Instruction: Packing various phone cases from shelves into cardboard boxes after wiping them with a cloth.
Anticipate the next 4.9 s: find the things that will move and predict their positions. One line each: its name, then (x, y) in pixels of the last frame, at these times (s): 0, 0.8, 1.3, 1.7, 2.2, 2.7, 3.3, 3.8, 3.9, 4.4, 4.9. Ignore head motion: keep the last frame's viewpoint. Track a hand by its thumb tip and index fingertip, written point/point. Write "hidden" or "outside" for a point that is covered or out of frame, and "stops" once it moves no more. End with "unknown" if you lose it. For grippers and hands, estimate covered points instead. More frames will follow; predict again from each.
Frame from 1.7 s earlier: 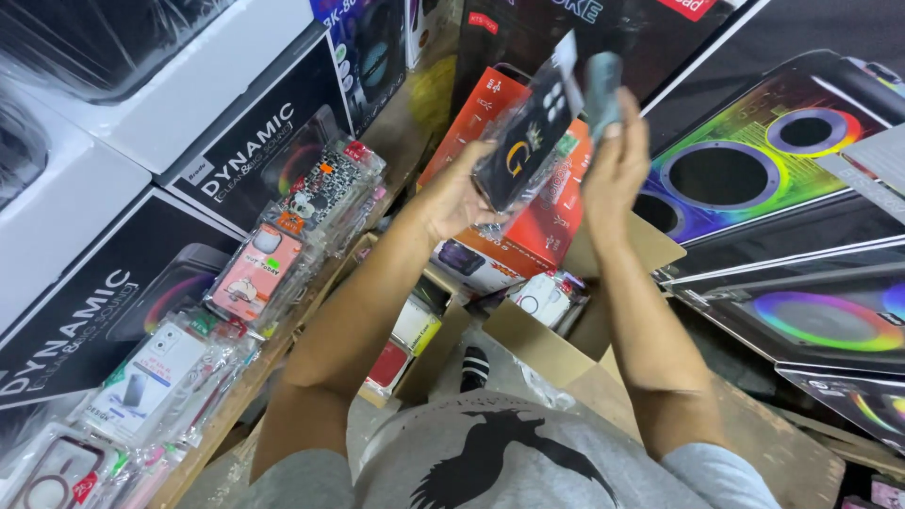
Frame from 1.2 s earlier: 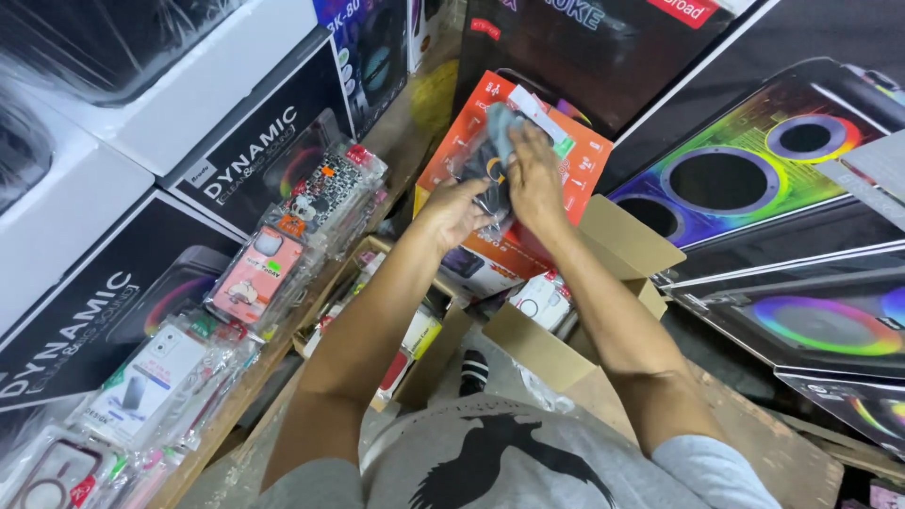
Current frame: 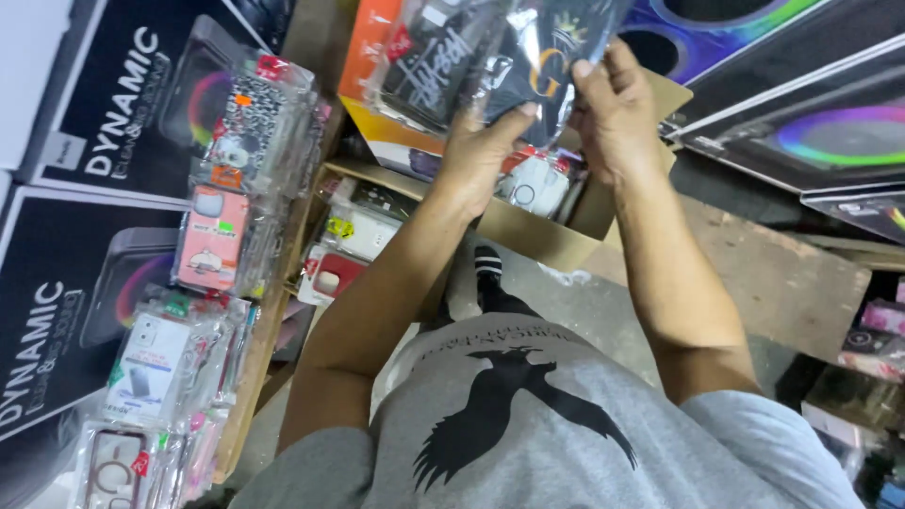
grey-blue cloth: hidden (500, 81) (500, 81) (491, 51) (392, 58) (391, 45) (505, 17) (395, 73) (379, 78) (370, 31) (502, 22)
black phone case with gold G and crown: (544, 68) (592, 193) (554, 196) stops
black Stussy phone case: (431, 64) (431, 64) (431, 64) (431, 64) (431, 64) (431, 64) (433, 47) (420, 32) (415, 32) (418, 40) (418, 30)
left hand: (528, 116)/(526, 93) (571, 207)/(573, 189) (577, 195)/(585, 166) (477, 89)/(466, 53) (421, 100)/(358, 28) (439, 104)/(378, 37) (442, 103)/(398, 50) (385, 26)/(423, 48) (371, 37)/(409, 54) (370, 48)/(402, 61) (364, 36)/(400, 47)
right hand: (580, 73)/(582, 38) (619, 203)/(624, 183) (624, 160)/(627, 134) (478, 94)/(484, 56) (411, 104)/(388, 89) (410, 84)/(392, 53) (519, 22)/(503, 16) (408, 94)/(385, 62) (387, 96)/(364, 54) (388, 48)/(353, 17) (506, 43)/(500, 11)

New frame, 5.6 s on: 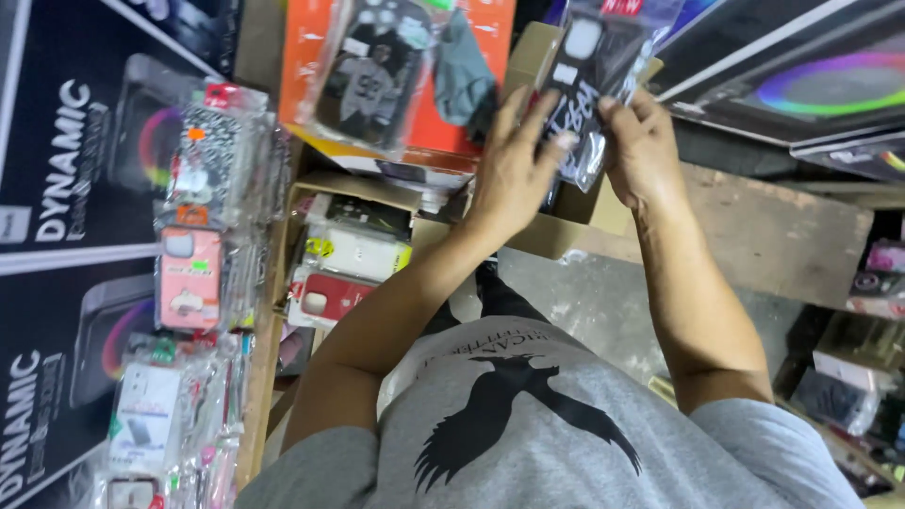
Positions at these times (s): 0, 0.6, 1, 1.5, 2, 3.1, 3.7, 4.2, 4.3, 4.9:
grey-blue cloth: (462, 78) (462, 78) (462, 78) (434, 64) (341, 82) outside (348, 86) (327, 67) (318, 72) outside
black Stussy phone case: (591, 93) (563, 158) (545, 166) stops
black phone case with number 99 player: (371, 73) (371, 73) (371, 73) (371, 73) (371, 73) (379, 50) (366, 36) (359, 37) (358, 36) (367, 69)
left hand: (566, 138)/(551, 92) (535, 175)/(538, 152) (532, 174)/(530, 142) (416, 120)/(352, 60) (373, 123)/(298, 65) (408, 114)/(350, 67) (322, 35)/(374, 42) (309, 56)/(365, 62) (293, 52)/(365, 62) (319, 85)/(360, 86)
right hand: (607, 106)/(596, 95) (580, 162)/(593, 142) (583, 154)/(589, 139) (430, 92)/(429, 53) (361, 128)/(343, 117) (440, 14)/(441, 14) (369, 89)/(348, 58) (352, 98)/(318, 70) (355, 85)/(306, 52) outside

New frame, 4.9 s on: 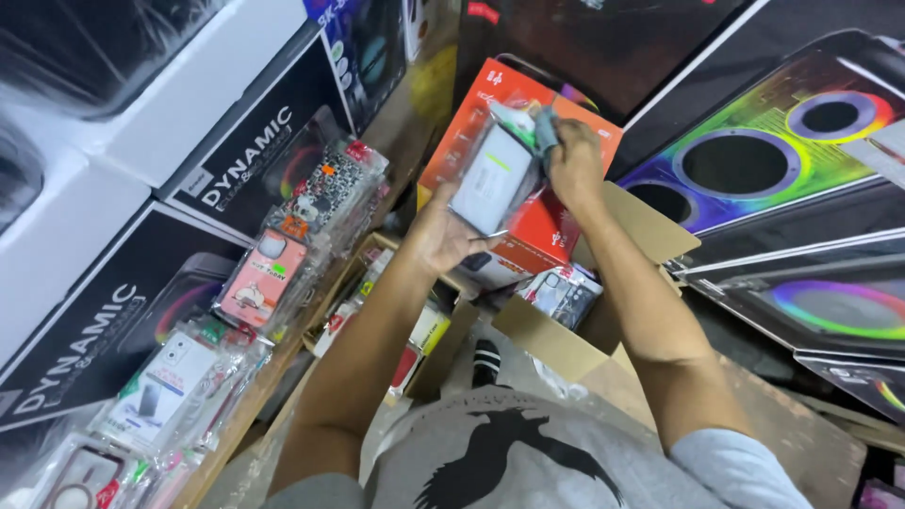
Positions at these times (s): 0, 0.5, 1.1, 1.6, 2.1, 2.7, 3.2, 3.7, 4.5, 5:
grey-blue cloth: (546, 134) (571, 147) (571, 147) (571, 147) (571, 147) (465, 150) (454, 148) (540, 141) (559, 127) (502, 118)
black phone case with number 99 player: (493, 177) (601, 173) (625, 270) (559, 261) (544, 282) stops
dark brown patterned phone case: hidden (503, 156) (503, 156) (503, 156) (503, 156) (503, 156) (503, 156) (494, 159) (490, 150) (482, 164)
left hand: (462, 176)/(485, 186) (584, 227)/(558, 174) (593, 289)/(593, 266) (557, 292)/(551, 263) (547, 245)/(564, 210) (480, 199)/(451, 137) (494, 210)/(459, 150) (496, 203)/(475, 165) (426, 137)/(479, 156) (459, 168)/(472, 176)
right hand: (558, 147)/(549, 127) (668, 173)/(618, 160) (642, 279)/(642, 269) (581, 291)/(595, 277) (585, 169)/(599, 140) (475, 198)/(461, 186) (477, 178)/(457, 161) (546, 156)/(539, 146) (560, 154)/(550, 143) (504, 137)/(488, 128)

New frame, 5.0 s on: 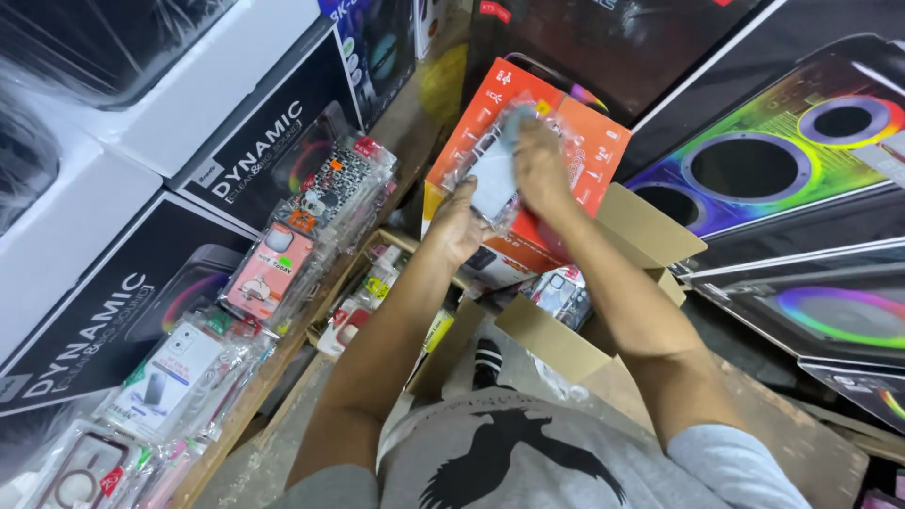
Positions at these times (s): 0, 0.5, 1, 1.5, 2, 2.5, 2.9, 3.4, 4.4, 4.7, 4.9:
grey-blue cloth: (518, 124) (529, 121) (564, 195) (574, 196) (574, 196) (574, 196) (547, 169) (473, 144) (558, 145) (625, 144) (615, 120)
dark brown patterned phone case: (495, 170) (496, 166) (531, 142) (674, 246) (616, 291) (569, 294) stops
white Louis Vuitton phone case: hidden hidden hidden (509, 160) (509, 160) (509, 160) (509, 160) (509, 160) (513, 162) (530, 145) (523, 147)
left hand: (472, 172)/(484, 181) (469, 168)/(474, 178) (523, 176)/(513, 163) (631, 266)/(623, 231) (584, 311)/(585, 290) (596, 288)/(616, 266) (501, 209)/(471, 144) (496, 209)/(459, 141) (505, 209)/(480, 160) (518, 185)/(495, 132) (501, 143)/(522, 167)
right hand: (519, 143)/(503, 133) (533, 146)/(533, 150) (594, 174)/(584, 156) (685, 271)/(688, 255) (624, 314)/(630, 299) (635, 248)/(634, 229) (546, 192)/(545, 173) (472, 168)/(465, 167) (564, 162)/(559, 160) (628, 157)/(613, 149) (611, 149)/(598, 128)

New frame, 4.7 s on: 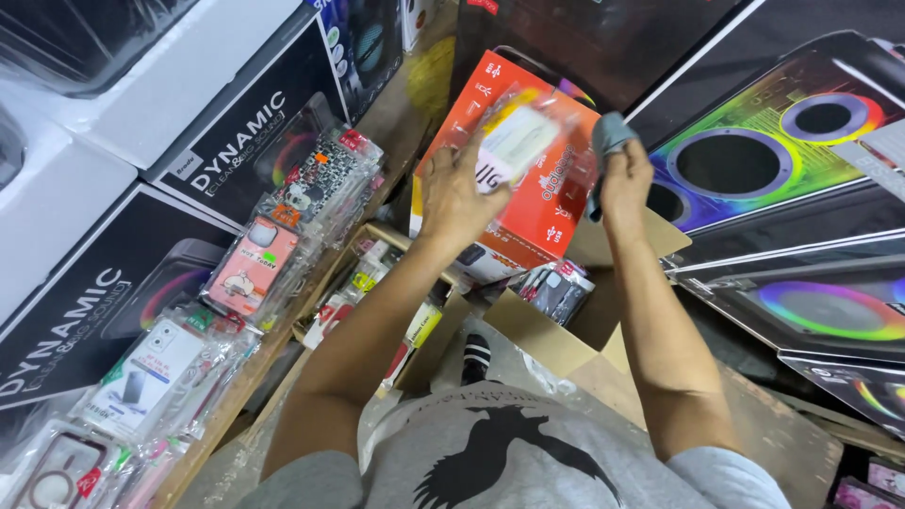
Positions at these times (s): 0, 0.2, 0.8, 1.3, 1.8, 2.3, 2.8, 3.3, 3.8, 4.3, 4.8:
grey-blue cloth: (611, 141) (601, 119) (472, 135) (511, 121) (546, 186) (546, 186) (546, 186) (546, 186) (532, 158) (458, 152) (455, 138)
white Louis Vuitton phone case: (515, 144) (507, 147) (487, 167) (483, 169) (522, 152) (633, 265) (594, 300) (565, 295) stops
left hand: (503, 186)/(478, 132) (483, 145)/(506, 168) (469, 186)/(469, 187) (466, 180)/(459, 183) (522, 206)/(520, 164) (643, 304)/(627, 262) (583, 311)/(586, 292) (586, 303)/(593, 277) (492, 205)/(457, 146) (490, 210)/(445, 152) (490, 208)/(444, 152)
right hand: (614, 156)/(599, 147) (596, 148)/(583, 127) (478, 161)/(465, 140) (517, 143)/(516, 143) (600, 173)/(580, 155) (662, 281)/(662, 257) (628, 310)/(637, 296) (630, 294)/(640, 276) (530, 181)/(528, 158) (459, 165)/(448, 152) (467, 158)/(450, 141)

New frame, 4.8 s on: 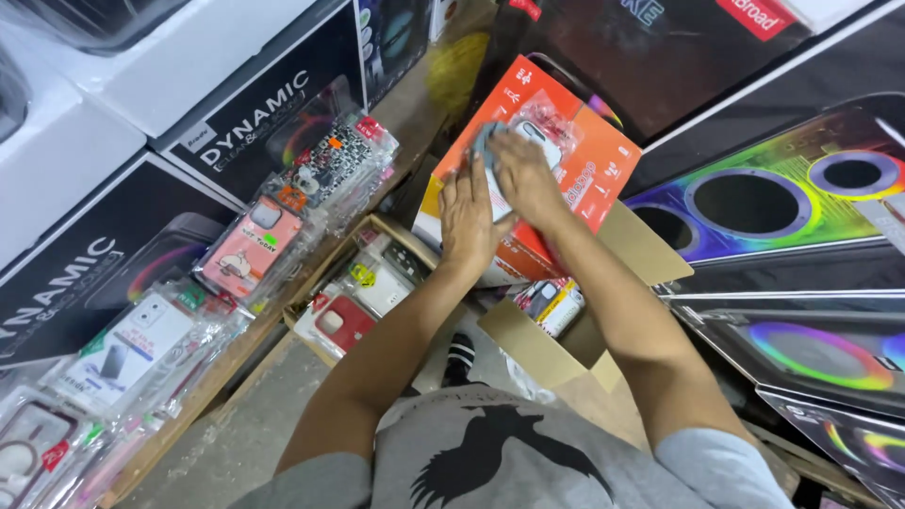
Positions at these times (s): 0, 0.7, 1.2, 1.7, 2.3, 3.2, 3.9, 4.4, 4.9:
grey-blue cloth: (486, 141) (579, 181) (509, 181) (497, 147) (575, 177) (572, 201) (572, 201) (572, 201) (582, 149)
white Nike phone case: (520, 158) (524, 168) (541, 167) (527, 172) (517, 165) (673, 297) (582, 278) hidden hidden
left hand: (513, 217)/(478, 154) (517, 208)/(499, 157) (466, 143)/(519, 175) (493, 184)/(487, 190) (489, 172)/(482, 180) (613, 313)/(618, 284) (561, 323)/(560, 294) (596, 301)/(620, 273) (517, 217)/(488, 158)
right hand: (499, 163)/(484, 143) (582, 202)/(584, 181) (527, 191)/(522, 167) (503, 173)/(494, 149) (577, 199)/(585, 172) (675, 311)/(668, 321) (574, 330)/(592, 319) (646, 237)/(649, 217) (594, 178)/(601, 143)

